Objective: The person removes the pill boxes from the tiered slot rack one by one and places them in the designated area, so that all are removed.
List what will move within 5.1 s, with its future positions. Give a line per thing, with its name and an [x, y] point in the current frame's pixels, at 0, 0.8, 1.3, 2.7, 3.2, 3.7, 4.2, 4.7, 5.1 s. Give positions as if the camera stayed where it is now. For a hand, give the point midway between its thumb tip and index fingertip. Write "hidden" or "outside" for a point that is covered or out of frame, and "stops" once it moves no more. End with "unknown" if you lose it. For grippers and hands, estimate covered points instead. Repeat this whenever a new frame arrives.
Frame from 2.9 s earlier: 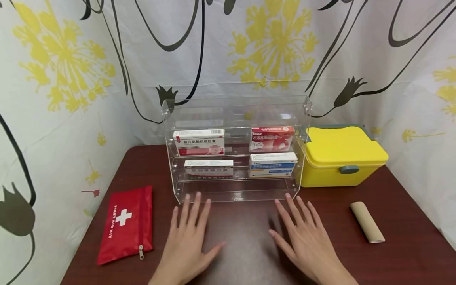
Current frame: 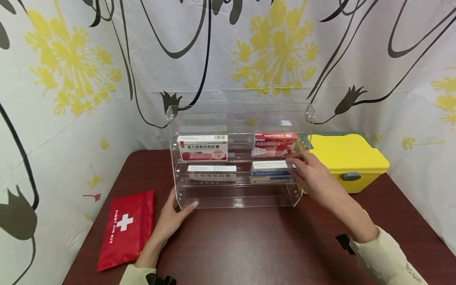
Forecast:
blue and white pill box: [272, 172] [272, 172] [271, 171] [280, 158] [283, 168] [282, 198] [284, 219] [282, 228] [280, 227]
right hand: [292, 169] [294, 169] [294, 167] [308, 155] [311, 164] [308, 186] [304, 204] [299, 211] [298, 212]

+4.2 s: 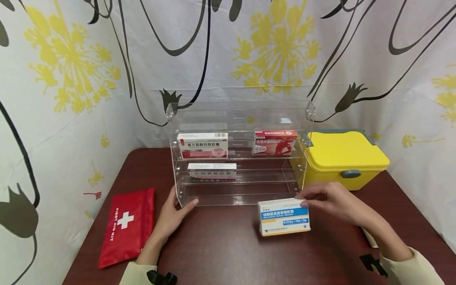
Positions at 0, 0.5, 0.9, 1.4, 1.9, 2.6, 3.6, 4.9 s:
right hand: [304, 202] [299, 209] [298, 210] [298, 211] [297, 210] [296, 210] [296, 209] [274, 191]

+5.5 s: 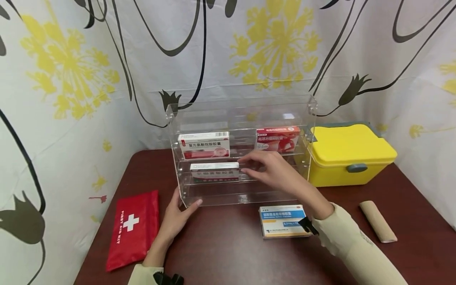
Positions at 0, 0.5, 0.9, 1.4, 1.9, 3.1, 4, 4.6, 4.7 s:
white, green and pink pill box: [214, 172] [215, 171] [215, 172] [214, 171] [215, 166] [214, 168] [218, 207] [220, 226] [221, 228]
right hand: [245, 168] [238, 167] [236, 167] [235, 164] [237, 159] [242, 157] [242, 192] [242, 211] [242, 213]

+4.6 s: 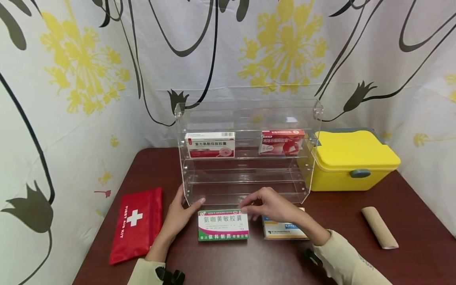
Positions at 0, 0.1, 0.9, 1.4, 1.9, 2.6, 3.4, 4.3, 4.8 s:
right hand: [245, 211] [245, 212] [242, 211] [241, 211] [241, 212] [241, 211] [283, 185] [308, 137] [302, 140]

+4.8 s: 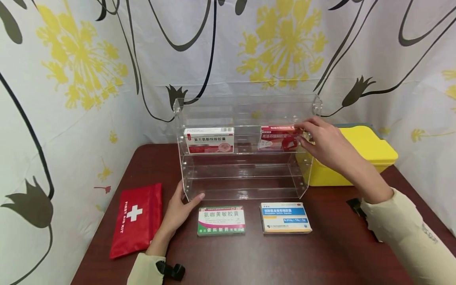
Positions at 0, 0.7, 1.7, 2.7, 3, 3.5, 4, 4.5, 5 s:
red pill box: [280, 138] [279, 139] [278, 138] [285, 124] [289, 118] [294, 130] [295, 152] [292, 188] [291, 221]
right hand: [301, 136] [302, 134] [302, 129] [312, 116] [318, 111] [324, 121] [325, 144] [319, 178] [313, 207]

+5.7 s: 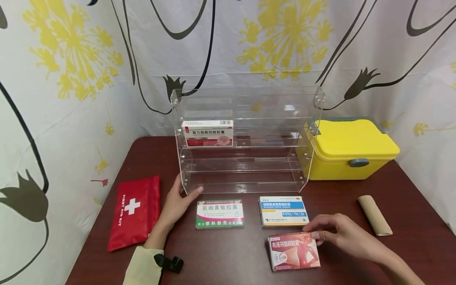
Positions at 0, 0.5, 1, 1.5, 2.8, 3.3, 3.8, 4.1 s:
right hand: [313, 233] [311, 236] [311, 237] [310, 236] [304, 217] [275, 171] [246, 131] [238, 127]

